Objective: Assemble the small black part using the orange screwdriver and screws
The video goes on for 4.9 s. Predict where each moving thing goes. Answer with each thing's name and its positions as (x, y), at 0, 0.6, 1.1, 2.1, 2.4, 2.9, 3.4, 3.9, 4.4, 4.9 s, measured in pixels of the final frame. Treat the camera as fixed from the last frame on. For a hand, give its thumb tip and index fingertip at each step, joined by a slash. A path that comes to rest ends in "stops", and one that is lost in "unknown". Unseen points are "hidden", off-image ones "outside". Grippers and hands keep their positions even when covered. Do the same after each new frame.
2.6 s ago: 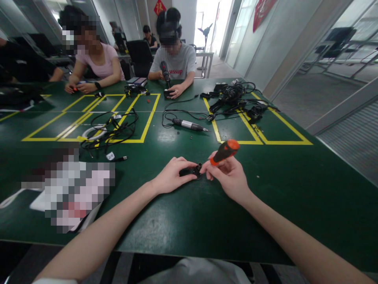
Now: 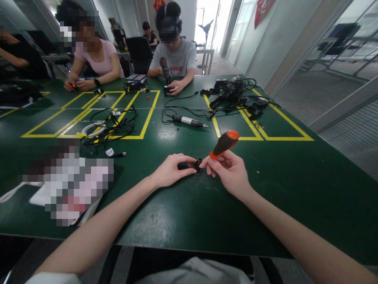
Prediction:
orange and black screwdriver: (220, 148) (218, 151) (211, 154) (225, 150) (217, 147) (217, 147) (214, 147) (219, 144) (217, 141) (216, 144)

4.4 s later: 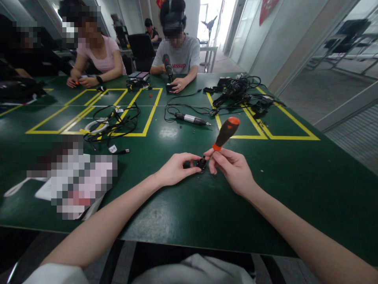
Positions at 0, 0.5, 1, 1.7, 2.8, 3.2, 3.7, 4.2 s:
orange and black screwdriver: (221, 139) (220, 141) (220, 140) (231, 145) (219, 143) (223, 146) (225, 144) (226, 144)
left hand: (201, 170)/(204, 161) (201, 170)/(203, 162) (202, 172)/(201, 163) (198, 174)/(195, 168) (200, 176)/(199, 166) (200, 173)/(201, 164) stops
right hand: (212, 154)/(207, 160) (212, 155)/(207, 157) (211, 156)/(205, 160) (210, 157)/(211, 157) (209, 158)/(205, 161) (208, 160)/(212, 162) (209, 157)/(212, 161) (210, 157)/(213, 161)

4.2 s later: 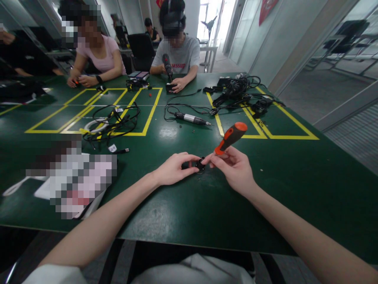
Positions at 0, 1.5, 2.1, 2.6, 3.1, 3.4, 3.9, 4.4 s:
right hand: (210, 157)/(213, 160) (210, 161)/(208, 159) (208, 160)/(211, 161) (208, 159)/(211, 161) (208, 158)/(212, 162) (212, 156)/(207, 154) stops

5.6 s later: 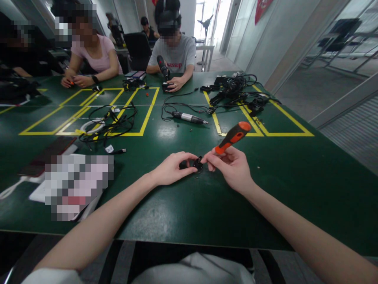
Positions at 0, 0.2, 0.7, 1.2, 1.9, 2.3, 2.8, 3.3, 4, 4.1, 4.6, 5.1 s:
orange and black screwdriver: (226, 142) (216, 145) (215, 143) (218, 141) (216, 139) (216, 141) (216, 137) (217, 140) (220, 137) (219, 140) (222, 145) (218, 146)
left hand: (197, 171)/(199, 162) (197, 170)/(199, 162) (198, 170)/(199, 162) (197, 170)/(199, 162) (200, 173)/(196, 165) (200, 175)/(192, 168) (196, 171)/(193, 170) (198, 175)/(193, 168) stops

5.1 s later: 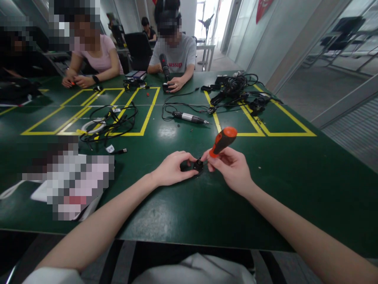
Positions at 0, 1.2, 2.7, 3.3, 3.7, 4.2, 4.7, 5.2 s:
orange and black screwdriver: (219, 146) (218, 140) (218, 139) (235, 134) (221, 138) (225, 145) (243, 157) (234, 155)
small black part: (196, 165) (196, 165) (195, 164) (196, 161) (196, 161) (196, 163) (183, 147) (185, 153)
left hand: (198, 173)/(195, 167) (197, 173)/(195, 166) (197, 173)/(195, 166) (199, 172)/(196, 165) (198, 166)/(194, 164) (199, 170)/(194, 166) (189, 155)/(183, 150) (187, 163)/(186, 151)
right hand: (208, 156)/(208, 160) (210, 154)/(205, 155) (210, 156)/(207, 153) (218, 145)/(211, 153) (197, 163)/(205, 156) (199, 158)/(204, 159) (213, 144)/(211, 152) (209, 143)/(203, 150)

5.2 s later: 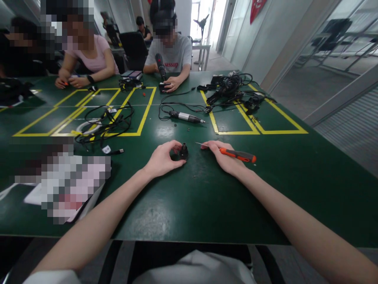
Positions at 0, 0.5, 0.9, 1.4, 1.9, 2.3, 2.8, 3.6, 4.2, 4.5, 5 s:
orange and black screwdriver: (230, 153) (234, 158) (232, 155) (229, 153) (231, 161) (246, 136) (228, 139) (224, 136) (218, 130) (216, 129) (211, 129)
small black part: (182, 152) (184, 153) (184, 154) (183, 154) (186, 156) (191, 154) stops
left hand: (184, 162)/(183, 151) (186, 162)/(184, 152) (184, 162)/(184, 153) (185, 162)/(184, 153) (185, 163)/(188, 152) (191, 162)/(192, 153) (194, 167)/(195, 156) (194, 163)/(194, 156) stops
right hand: (205, 142)/(200, 149) (206, 145)/(197, 154) (209, 141)/(199, 151) (203, 143)/(197, 154) (199, 158)/(200, 158) (215, 142)/(209, 150) (205, 147)/(204, 158) (202, 146)/(204, 159) (197, 143)/(204, 158) (196, 144)/(202, 158) (193, 144)/(205, 158)

